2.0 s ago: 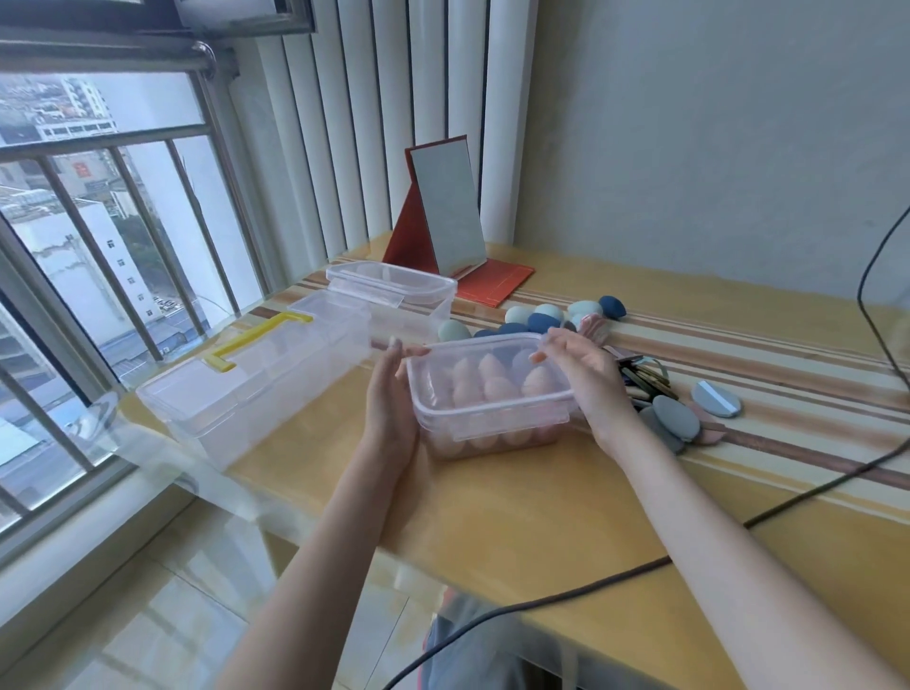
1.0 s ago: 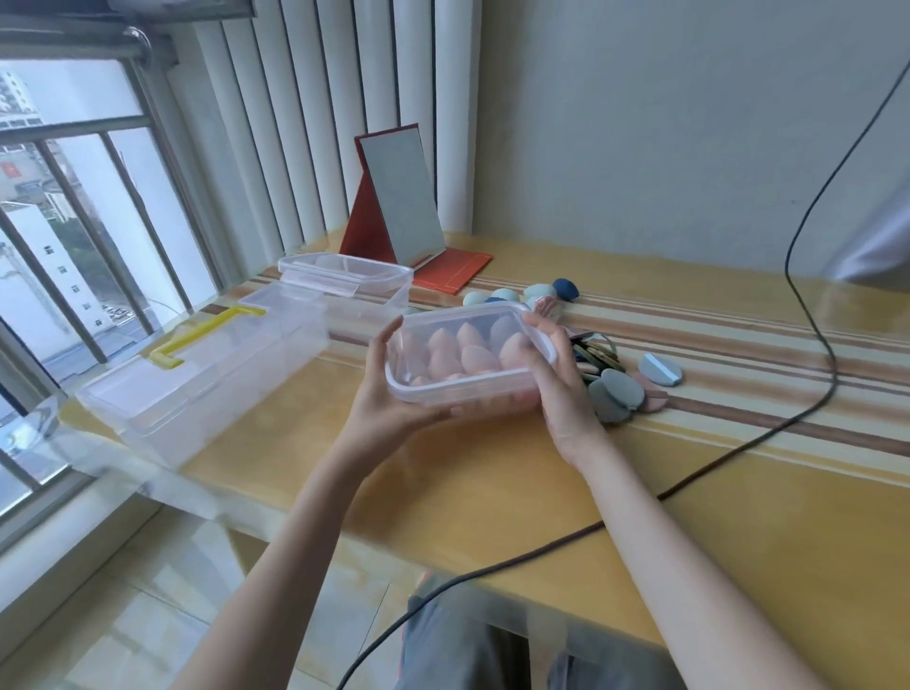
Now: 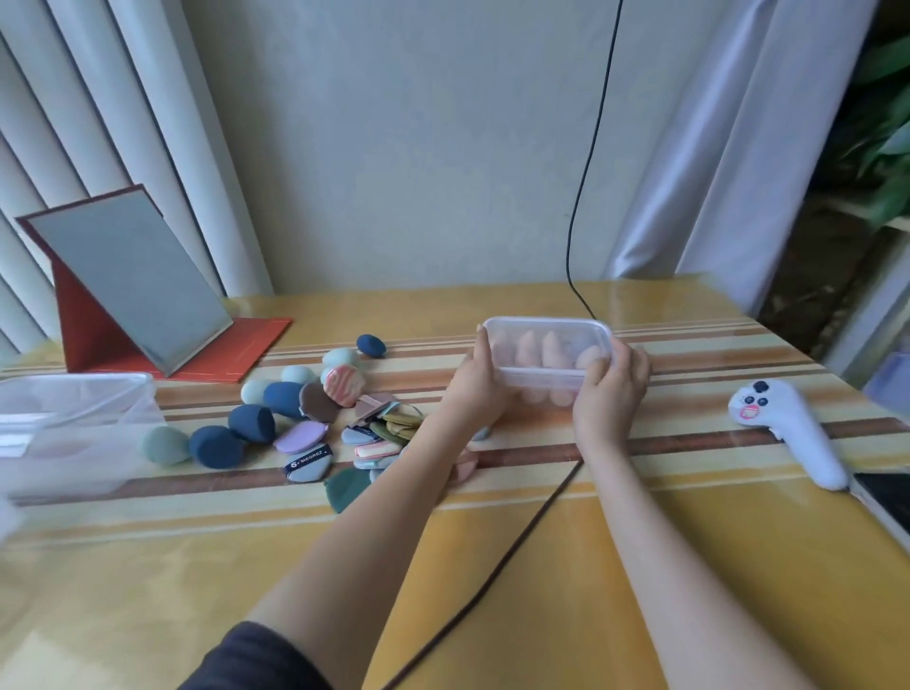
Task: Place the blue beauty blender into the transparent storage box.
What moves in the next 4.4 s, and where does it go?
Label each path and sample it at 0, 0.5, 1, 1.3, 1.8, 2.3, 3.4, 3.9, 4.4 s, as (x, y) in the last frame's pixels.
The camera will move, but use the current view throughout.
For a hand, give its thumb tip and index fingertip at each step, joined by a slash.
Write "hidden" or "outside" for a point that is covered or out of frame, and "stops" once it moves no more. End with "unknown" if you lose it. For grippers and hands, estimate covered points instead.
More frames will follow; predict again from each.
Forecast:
clear box of pink beauty blenders: (547, 363) (517, 360) (517, 360) (517, 360) (517, 360) (517, 360) (517, 360) (517, 360) hidden
clear storage box with hinged lid: (71, 430) (71, 430) (38, 434) (9, 427) outside outside (111, 538) stops
sage green beauty blender: hidden hidden hidden hidden hidden hidden hidden (153, 345) outside
sage green beauty blender: hidden hidden hidden hidden hidden hidden hidden (127, 376) (34, 449)
left hand: (511, 383)/(477, 325) (159, 450)/(169, 440) outside outside outside outside outside (16, 421)/(68, 411) outside
right hand: (601, 356)/(604, 341) (216, 416)/(220, 376) (41, 447)/(12, 401) (52, 374)/(23, 351) (46, 241)/(49, 227) outside/(31, 360) (230, 413)/(250, 388) (94, 369)/(123, 343) outside

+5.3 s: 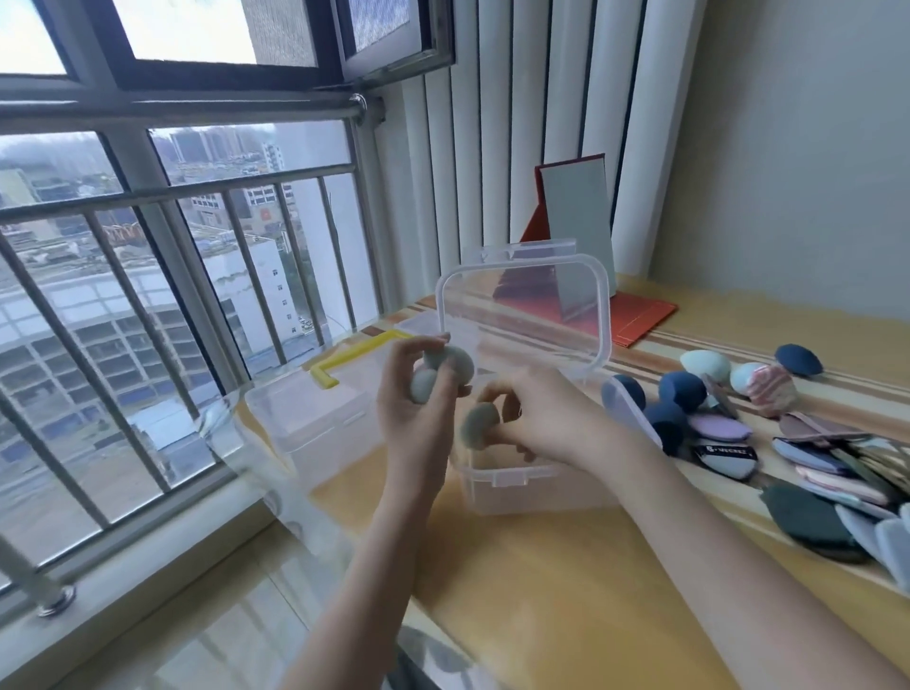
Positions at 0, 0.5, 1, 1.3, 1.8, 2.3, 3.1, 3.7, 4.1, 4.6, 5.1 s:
sage green beauty blender: (454, 364) (457, 371) (467, 375) (479, 378) (517, 365) (478, 442) hidden hidden (475, 443) stops
sage green beauty blender: (425, 384) (434, 397) (440, 397) (462, 395) (461, 391) (455, 393) (458, 398) (464, 398) (503, 397) (488, 463) (472, 472)
left hand: (452, 364)/(440, 348) (465, 388)/(466, 354) (471, 408)/(457, 358) (474, 409)/(475, 356) (466, 418)/(474, 357) (465, 414)/(475, 378) (479, 447)/(486, 385) (480, 439)/(480, 359) (487, 435)/(491, 399) (480, 433)/(490, 412) (476, 425)/(495, 427)
right hand: (483, 432)/(474, 409) (480, 416)/(475, 392) (465, 410)/(456, 354) (476, 388)/(466, 361) (505, 360)/(514, 375) (476, 455)/(479, 430) (436, 406)/(451, 378) (461, 396)/(461, 389) (500, 421)/(486, 384) (502, 470)/(463, 446) (478, 468)/(480, 454)

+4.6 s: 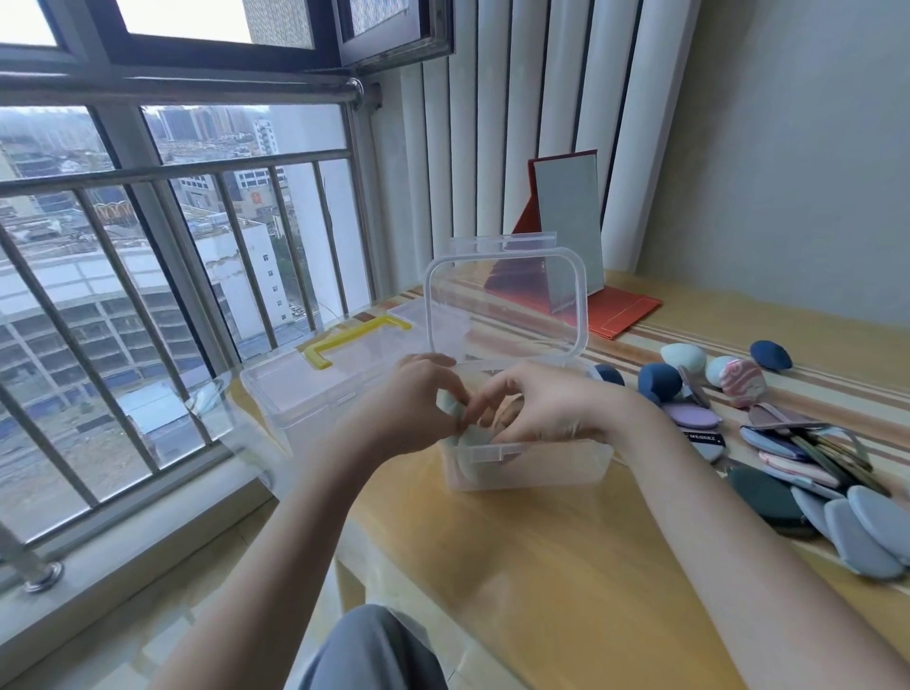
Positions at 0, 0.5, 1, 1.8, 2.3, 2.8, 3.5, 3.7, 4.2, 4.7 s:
sage green beauty blender: (473, 442) (458, 451) (462, 462) stops
pale mint beauty blender: (719, 371) (719, 371) (719, 371) (719, 371) hidden hidden (742, 362) (740, 379) (738, 381) (771, 351)
pale mint beauty blender: (682, 357) (682, 357) (682, 357) (682, 357) hidden hidden (683, 356) (702, 382) (701, 382) (737, 371)
navy angled beauty blender: (769, 354) (769, 354) (769, 354) (769, 354) (769, 354) hidden hidden hidden (758, 352) (752, 331)
left hand: (467, 415)/(477, 396) (464, 407)/(481, 409) (437, 402)/(466, 391) (471, 374)/(483, 364) unknown
right hand: (486, 449)/(451, 427) (464, 447)/(466, 434) (484, 442)/(486, 417) (545, 360)/(517, 361) unknown

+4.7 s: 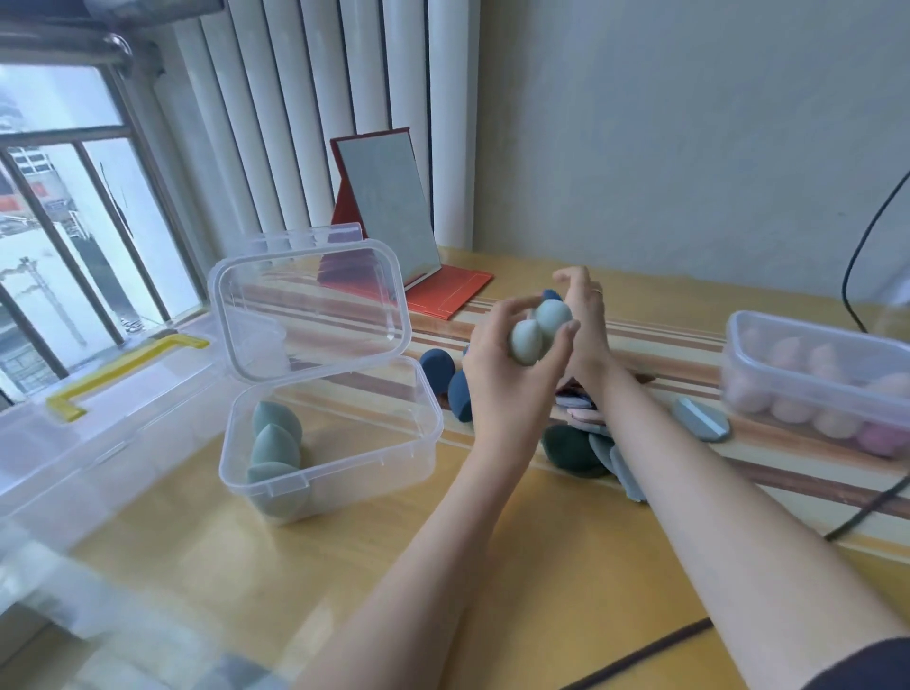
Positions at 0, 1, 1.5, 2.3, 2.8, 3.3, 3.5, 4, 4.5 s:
pale mint beauty blender: (552, 319) (268, 368) (308, 381) (345, 401) (319, 431) (321, 440) (322, 444) (322, 444) hidden
pale mint beauty blender: (528, 341) (220, 390) (266, 395) (251, 387) (252, 389) (272, 404) (273, 405) (294, 405) (300, 487)
navy angled beauty blender: (552, 297) (304, 422) (306, 424) (306, 424) hidden hidden hidden hidden hidden
left hand: (569, 323)/(543, 308) (298, 372)/(266, 352) (324, 390)/(298, 364) (299, 366)/(281, 365) (303, 367)/(284, 369) (335, 433)/(303, 381) (326, 430)/(302, 381) (325, 431)/(304, 382) (307, 418)/(321, 413)
right hand: (551, 291)/(551, 277) (317, 413)/(307, 402) (339, 392)/(316, 394) (308, 406)/(320, 402) (326, 449)/(306, 404) (321, 452)/(310, 417) (330, 420)/(311, 404) (321, 388)/(314, 375) (333, 468)/(306, 456)

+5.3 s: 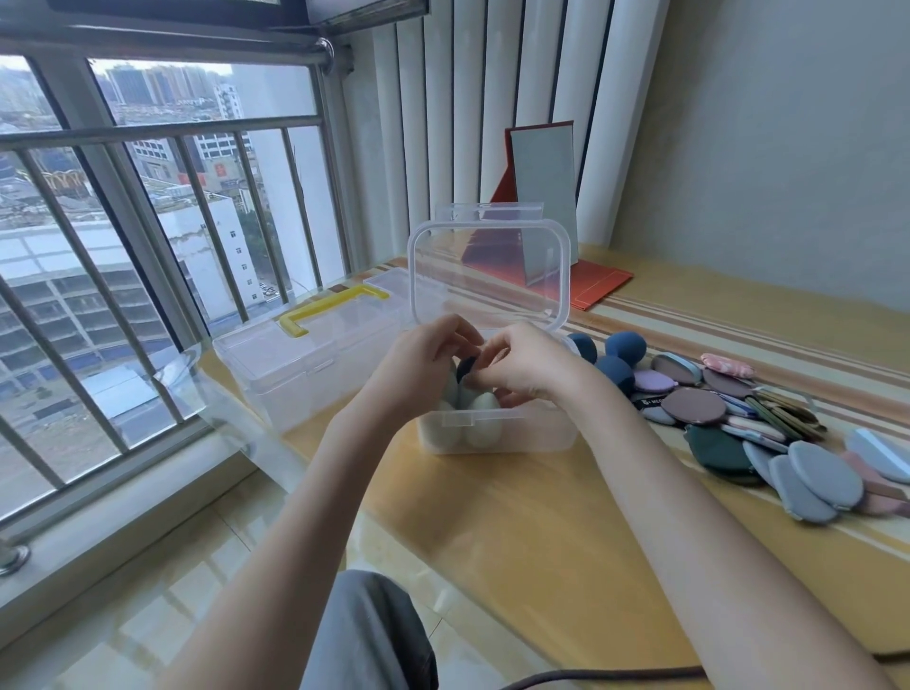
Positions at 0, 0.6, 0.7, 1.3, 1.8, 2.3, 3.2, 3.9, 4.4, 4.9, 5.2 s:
pale mint beauty blender: hidden (489, 387) (482, 390) (469, 389) hidden hidden (476, 389) stops
dark blue beauty blender: (614, 374) (614, 374) (614, 374) (614, 374) (614, 374) (614, 374) (614, 374) (614, 374) (614, 374) (605, 360) (600, 353)
dark blue beauty blender: (580, 349) (580, 349) (580, 349) (580, 349) (580, 349) (580, 349) (580, 349) (580, 349) (580, 349) (580, 349) (553, 337)
left hand: (439, 345)/(474, 344) (435, 345)/(472, 343) (439, 349)/(473, 343) (456, 351)/(483, 352) (477, 377)/(478, 378) (466, 372)/(473, 374) (449, 349)/(482, 352) (525, 323)/(571, 315) (694, 381)/(665, 357) (640, 413)/(623, 363) (630, 390)/(606, 352)
right hand: (468, 381)/(466, 378) (486, 356)/(480, 359) (471, 360)/(467, 355) (471, 377)/(476, 371) (475, 388)/(478, 377) (481, 410)/(469, 389) (499, 390)/(491, 374) (627, 296)/(615, 287) (660, 331)/(638, 302) (597, 316)/(579, 304) (573, 336)/(579, 338)

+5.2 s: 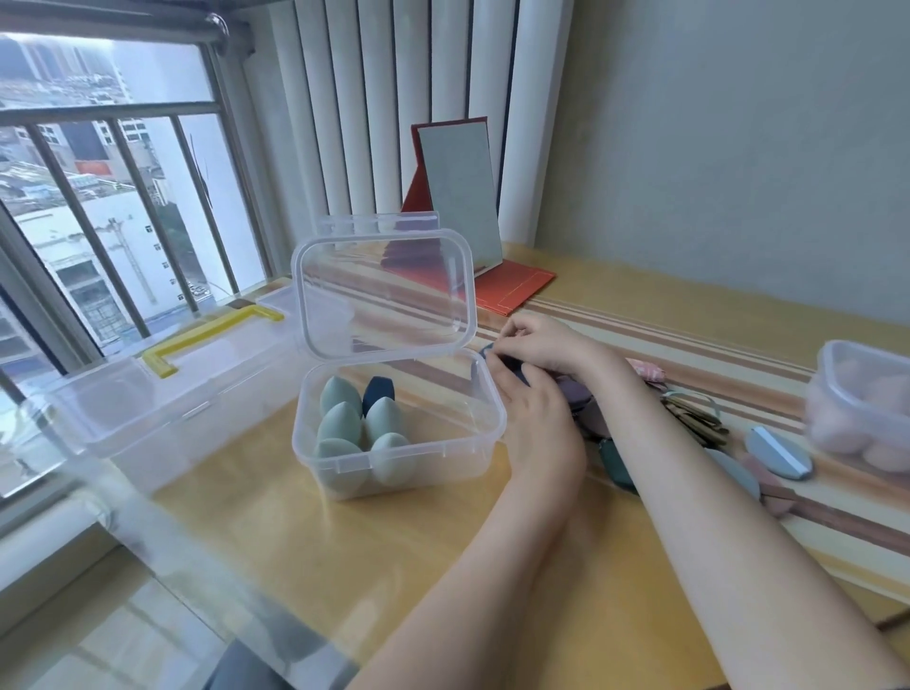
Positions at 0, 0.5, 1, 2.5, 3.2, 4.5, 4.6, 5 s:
dark blue beauty blender: hidden (600, 345) (429, 349) (391, 413) (391, 413) (391, 413) hidden hidden
dark blue beauty blender: (515, 370) (554, 302) (363, 297) (407, 348) (407, 365) (414, 413) (410, 414) hidden
dark blue beauty blender: (466, 357) (409, 339) (340, 318) (375, 362) (381, 373) (366, 356) (379, 371) (398, 390)
left hand: (548, 405)/(522, 366) (576, 262)/(558, 265) (392, 308)/(361, 293) (415, 363)/(398, 325) (419, 379)/(407, 341) (400, 354)/(388, 323) (428, 379)/(403, 329) (425, 426)/(421, 340)
right hand: (490, 350)/(498, 350) (566, 290)/(550, 300) (405, 326)/(399, 317) (427, 372)/(415, 359) (419, 362)/(404, 345) (421, 430)/(416, 393) (411, 430)/(408, 393) (422, 417)/(409, 395)

